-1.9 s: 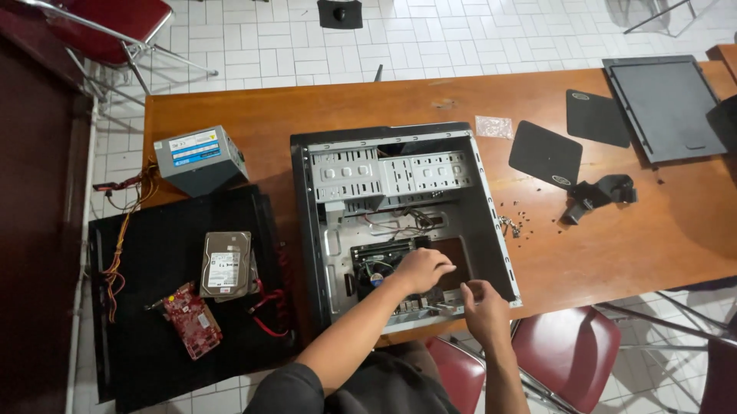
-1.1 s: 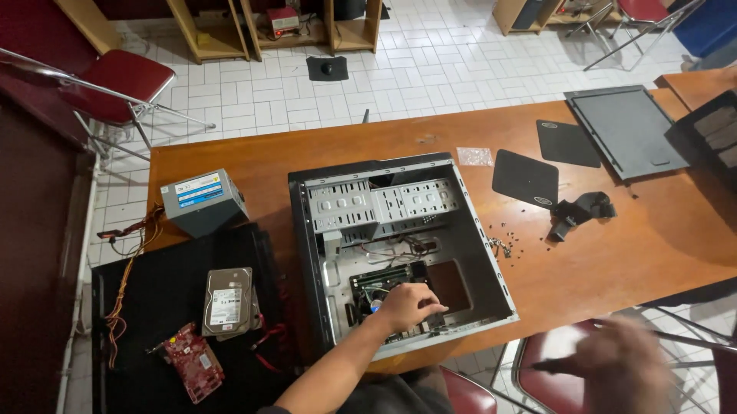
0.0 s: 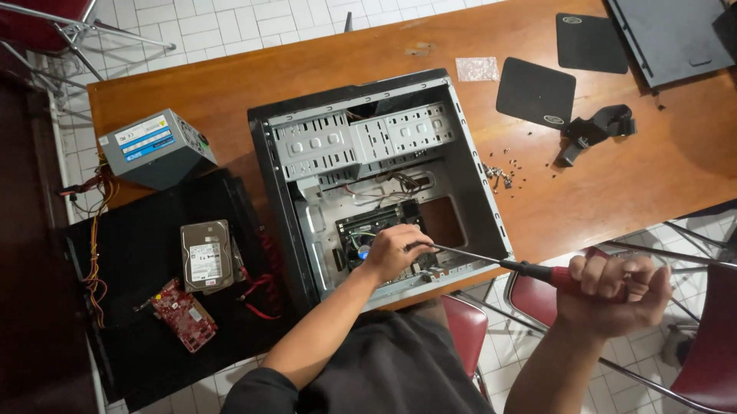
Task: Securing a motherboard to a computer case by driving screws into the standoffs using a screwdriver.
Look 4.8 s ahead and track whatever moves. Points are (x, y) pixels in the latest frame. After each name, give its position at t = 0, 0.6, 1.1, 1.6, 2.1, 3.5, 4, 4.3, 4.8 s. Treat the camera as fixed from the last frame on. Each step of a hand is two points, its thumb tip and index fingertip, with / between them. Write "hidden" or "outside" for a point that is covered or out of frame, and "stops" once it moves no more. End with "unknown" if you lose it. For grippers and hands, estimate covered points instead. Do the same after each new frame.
red-handled screwdriver: (527, 269) (528, 246) (530, 256) (506, 254) (495, 252) (463, 245) (456, 250) (459, 253) (464, 255)
left hand: (435, 251)/(433, 245) (433, 251)/(434, 248) (439, 253)/(436, 252) (435, 237)/(434, 248) (429, 239)/(427, 250) (438, 254)/(433, 250) (456, 261)/(456, 257) (457, 260)/(460, 256) (462, 261)/(467, 260)
right hand: (663, 273)/(631, 272) (613, 236)/(595, 234) (634, 246)/(597, 257) (588, 249)/(551, 257) (546, 252)/(519, 257) (478, 244)/(465, 258) (462, 256)/(464, 237) (466, 260)/(472, 240) (478, 263)/(493, 250)

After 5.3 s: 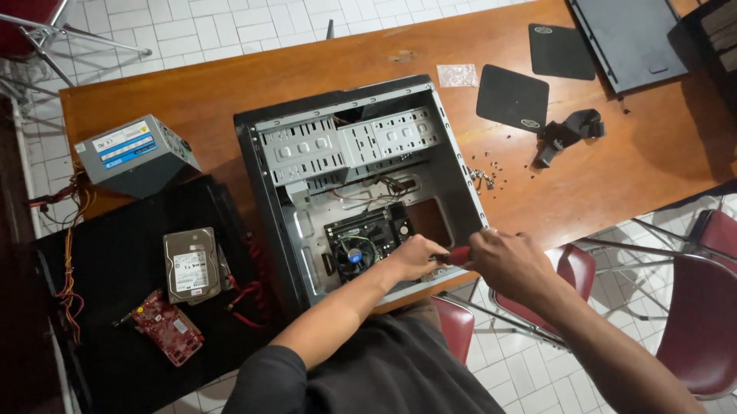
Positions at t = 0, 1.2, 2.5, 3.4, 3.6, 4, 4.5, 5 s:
right hand: (466, 264)/(485, 253) (457, 263)/(486, 269) (465, 265)/(487, 266) (475, 257)/(483, 250) (473, 260)/(483, 256) stops

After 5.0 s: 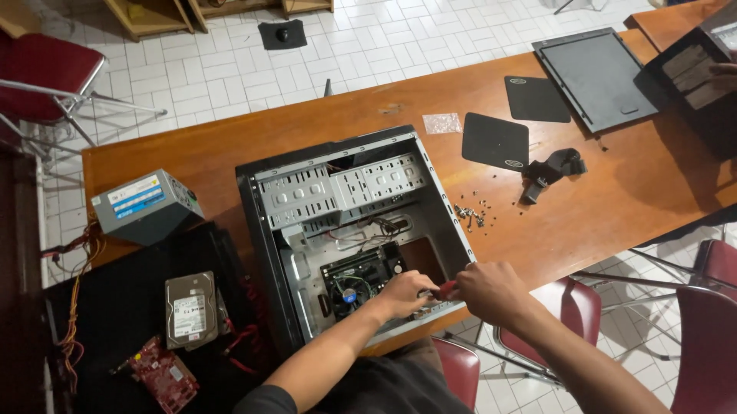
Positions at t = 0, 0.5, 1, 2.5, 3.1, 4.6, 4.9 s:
left hand: (430, 299)/(438, 294) (430, 297)/(438, 293) (428, 296)/(438, 291) (435, 301)/(437, 293) (448, 304)/(443, 288) stops

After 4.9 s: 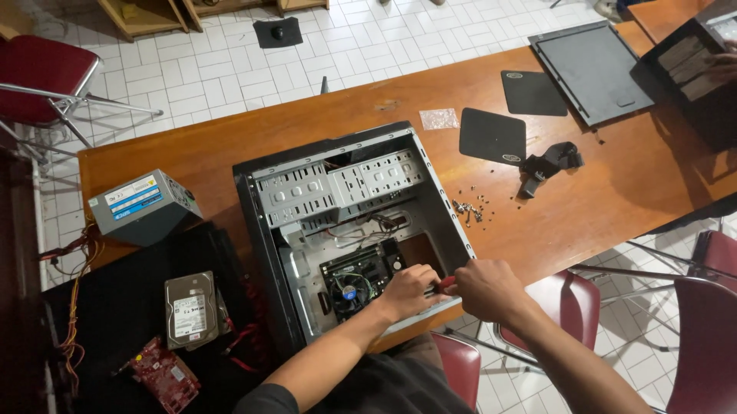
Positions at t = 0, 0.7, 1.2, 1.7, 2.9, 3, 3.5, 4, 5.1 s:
right hand: (459, 292)/(472, 295) (452, 288)/(470, 294) (453, 289)/(471, 295) (450, 294)/(464, 294) (458, 291)/(467, 286) (460, 296)/(464, 285) (453, 296)/(459, 286) (453, 295)/(461, 287) (455, 297)/(466, 287)

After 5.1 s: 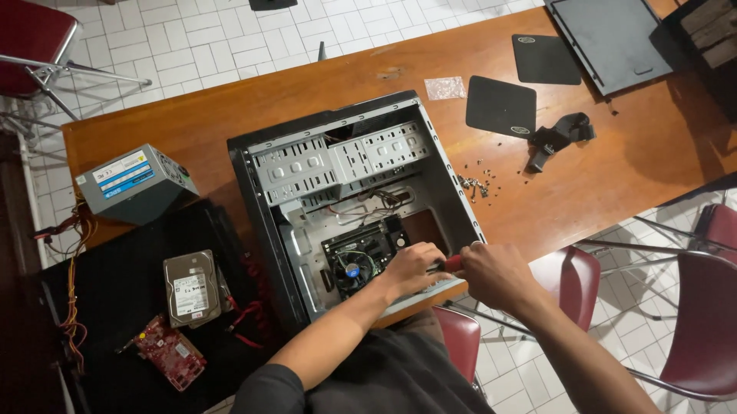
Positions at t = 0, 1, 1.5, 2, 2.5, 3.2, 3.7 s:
red-handled screwdriver: (447, 265) (445, 264) (495, 242) (635, 233) (496, 188) (494, 174) (489, 168)
left hand: (450, 278)/(443, 263) (447, 275)/(443, 266) (419, 256)/(420, 256) (409, 274)/(406, 278) (414, 277)/(408, 278) (408, 248)/(405, 240) (410, 245)/(409, 237)
right hand: (462, 275)/(473, 265) (454, 275)/(465, 265) (541, 259)/(535, 235) (606, 209)/(611, 211) (488, 187)/(489, 180) (501, 159)/(506, 164) (489, 161)/(493, 167)

